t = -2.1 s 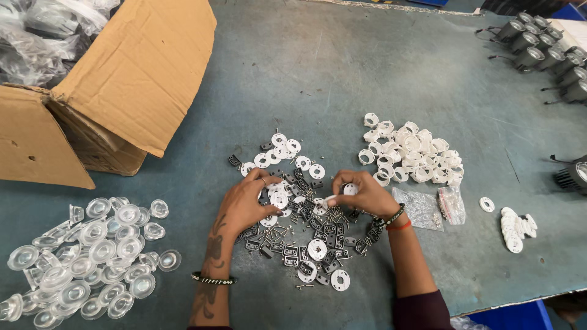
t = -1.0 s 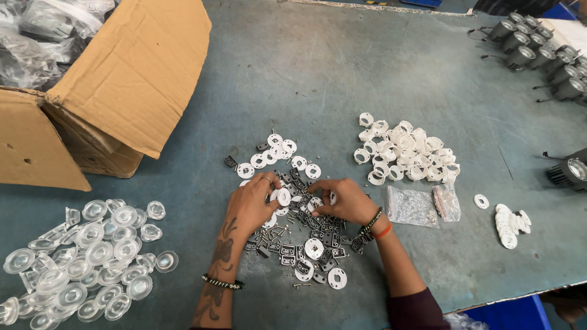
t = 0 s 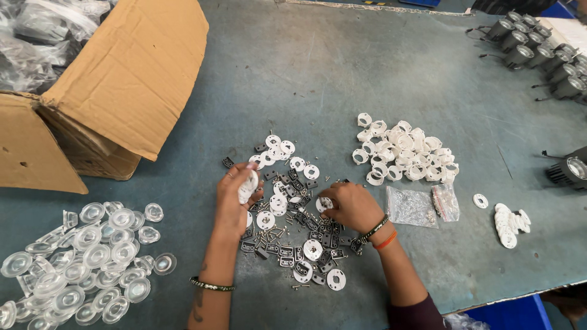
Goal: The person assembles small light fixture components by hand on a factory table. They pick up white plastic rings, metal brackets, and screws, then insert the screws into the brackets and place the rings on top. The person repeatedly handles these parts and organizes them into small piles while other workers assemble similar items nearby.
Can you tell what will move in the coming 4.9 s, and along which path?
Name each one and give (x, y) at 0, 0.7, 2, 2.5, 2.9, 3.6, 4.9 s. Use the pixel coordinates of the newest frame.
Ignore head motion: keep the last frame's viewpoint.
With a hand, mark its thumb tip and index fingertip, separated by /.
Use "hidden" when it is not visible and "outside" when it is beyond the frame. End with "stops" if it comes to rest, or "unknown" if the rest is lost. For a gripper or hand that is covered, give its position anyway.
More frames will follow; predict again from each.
bunch of white plastic rings: (343, 196) (349, 194) (355, 181) (352, 177) (326, 176) (353, 192) (339, 213)
bunch of white plastic rings: (248, 186) (264, 202) (257, 196) (271, 203) (268, 204) (237, 193) (276, 232)
flat white plastic ring: (324, 204) (330, 186) hidden hidden hidden hidden hidden
left hand: (249, 169)/(255, 167) (279, 215)/(272, 194) (269, 195)/(273, 192) (282, 214)/(274, 199) (282, 209)/(273, 201) (229, 173)/(239, 176) (296, 232)/(289, 232)
right hand: (323, 215)/(319, 197) (332, 195)/(327, 181) (356, 159)/(348, 167) (338, 162)/(330, 166) (309, 181)/(312, 165) (358, 184)/(349, 175) (319, 215)/(311, 210)

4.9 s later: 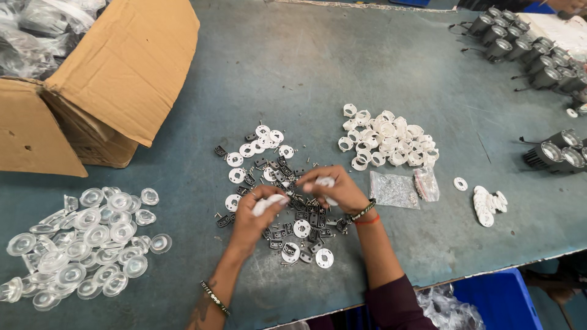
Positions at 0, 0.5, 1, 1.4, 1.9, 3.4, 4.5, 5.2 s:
bunch of white plastic rings: (326, 187) (331, 201) (336, 216) (341, 229) (353, 251) (366, 273) (329, 312) hidden
bunch of white plastic rings: (267, 204) (253, 215) (278, 263) (280, 262) (280, 266) (250, 260) (301, 308) hidden
flat white plastic ring: (302, 228) (302, 228) (301, 224) (315, 222) (323, 224) hidden hidden hidden
flat white plastic ring: (324, 258) (324, 258) (324, 258) (324, 258) (324, 258) (348, 248) hidden hidden
flat white plastic ring: (290, 252) (290, 252) (290, 252) (290, 252) (294, 249) (268, 242) hidden hidden
left hand: (285, 203)/(279, 203) (273, 211)/(274, 201) (294, 262)/(294, 250) (291, 258)/(285, 247) (290, 261)/(291, 250) (263, 247)/(270, 251) (318, 296)/(312, 287) outside/(366, 299)
right hand: (307, 189)/(300, 186) (303, 237)/(295, 223) (303, 240)/(295, 226) (316, 237)/(322, 225) (334, 242)/(335, 237) (352, 254)/(354, 254) (335, 283)/(324, 286) (356, 320)/(331, 300)

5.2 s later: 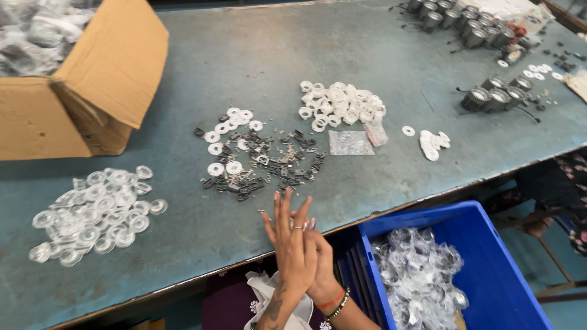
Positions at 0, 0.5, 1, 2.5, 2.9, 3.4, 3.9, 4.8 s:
left hand: (310, 224)/(309, 199) (342, 229)/(337, 208) (367, 209)/(366, 186) (310, 184)/(310, 180) (199, 150)/(198, 142) (207, 141)/(197, 118) (204, 144)/(208, 135) (227, 140)/(221, 129)
right hand: (310, 225)/(289, 215) (318, 221)/(303, 212) (356, 195)/(346, 186) (383, 151)/(375, 153) (262, 130)/(260, 126) (216, 118)/(214, 104) (242, 135)/(235, 131) (242, 142)/(247, 133)

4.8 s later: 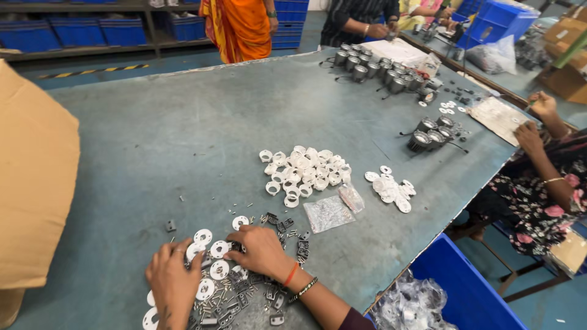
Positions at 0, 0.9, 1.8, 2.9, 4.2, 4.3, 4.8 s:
bunch of white plastic rings: (194, 251) (153, 254) (160, 259) hidden (151, 261) (150, 262) (162, 266)
bunch of white plastic rings: (240, 223) (237, 224) (236, 216) hidden (251, 224) (248, 230) (248, 238)
left hand: (201, 254)/(190, 241) (159, 248)/(152, 240) (190, 252)/(170, 246) (203, 245)/(190, 229) (153, 251)/(153, 254) (152, 251)/(152, 257) (159, 249)/(163, 258)
right hand: (225, 258)/(229, 242) (245, 221)/(241, 218) (240, 214)/(233, 208) (218, 248)/(213, 234) (247, 213)/(243, 210) (230, 227)/(226, 223) (228, 237)/(220, 240)

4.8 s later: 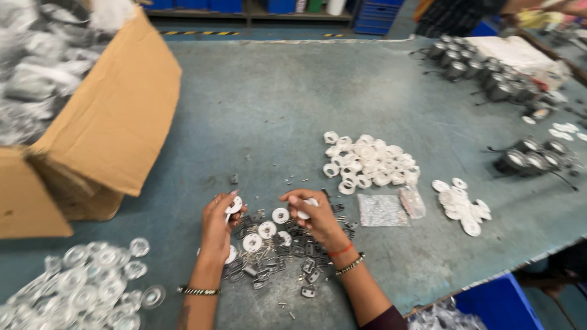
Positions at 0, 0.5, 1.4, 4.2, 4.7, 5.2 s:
bunch of white plastic rings: (307, 208) (277, 221) (307, 209) hidden hidden hidden
pile of flat white rings: (461, 204) (461, 204) (461, 204) (451, 194) (452, 186) (443, 183)
left hand: (234, 192)/(235, 200) (256, 208)/(264, 204) (298, 189)/(300, 194) unknown
right hand: (291, 200)/(284, 201) (272, 216)/(269, 200) (321, 188)/(309, 190) (432, 203)/(463, 183) (432, 195)/(449, 176) (425, 183)/(444, 171)

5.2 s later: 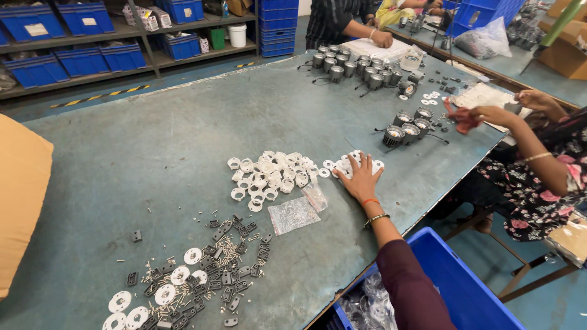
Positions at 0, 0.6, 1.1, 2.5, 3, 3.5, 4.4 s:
bunch of white plastic rings: hidden (191, 246) (192, 244) (201, 255) (202, 260) (200, 252) (204, 225)
bunch of white plastic rings: hidden (164, 281) (180, 264) (164, 278) (175, 276) (162, 267) (137, 275)
left hand: (220, 316)/(216, 312) (168, 280)/(164, 272) (185, 267)/(174, 258) (169, 282)/(156, 275) (179, 281)/(164, 273) (172, 261)/(162, 265) (132, 262)/(139, 253)
right hand: (334, 171)/(348, 156) (202, 243)/(195, 236) (196, 252)/(184, 243) (201, 265)/(189, 252) (207, 266)/(197, 257) (195, 265)/(194, 254) (207, 218)/(201, 217)

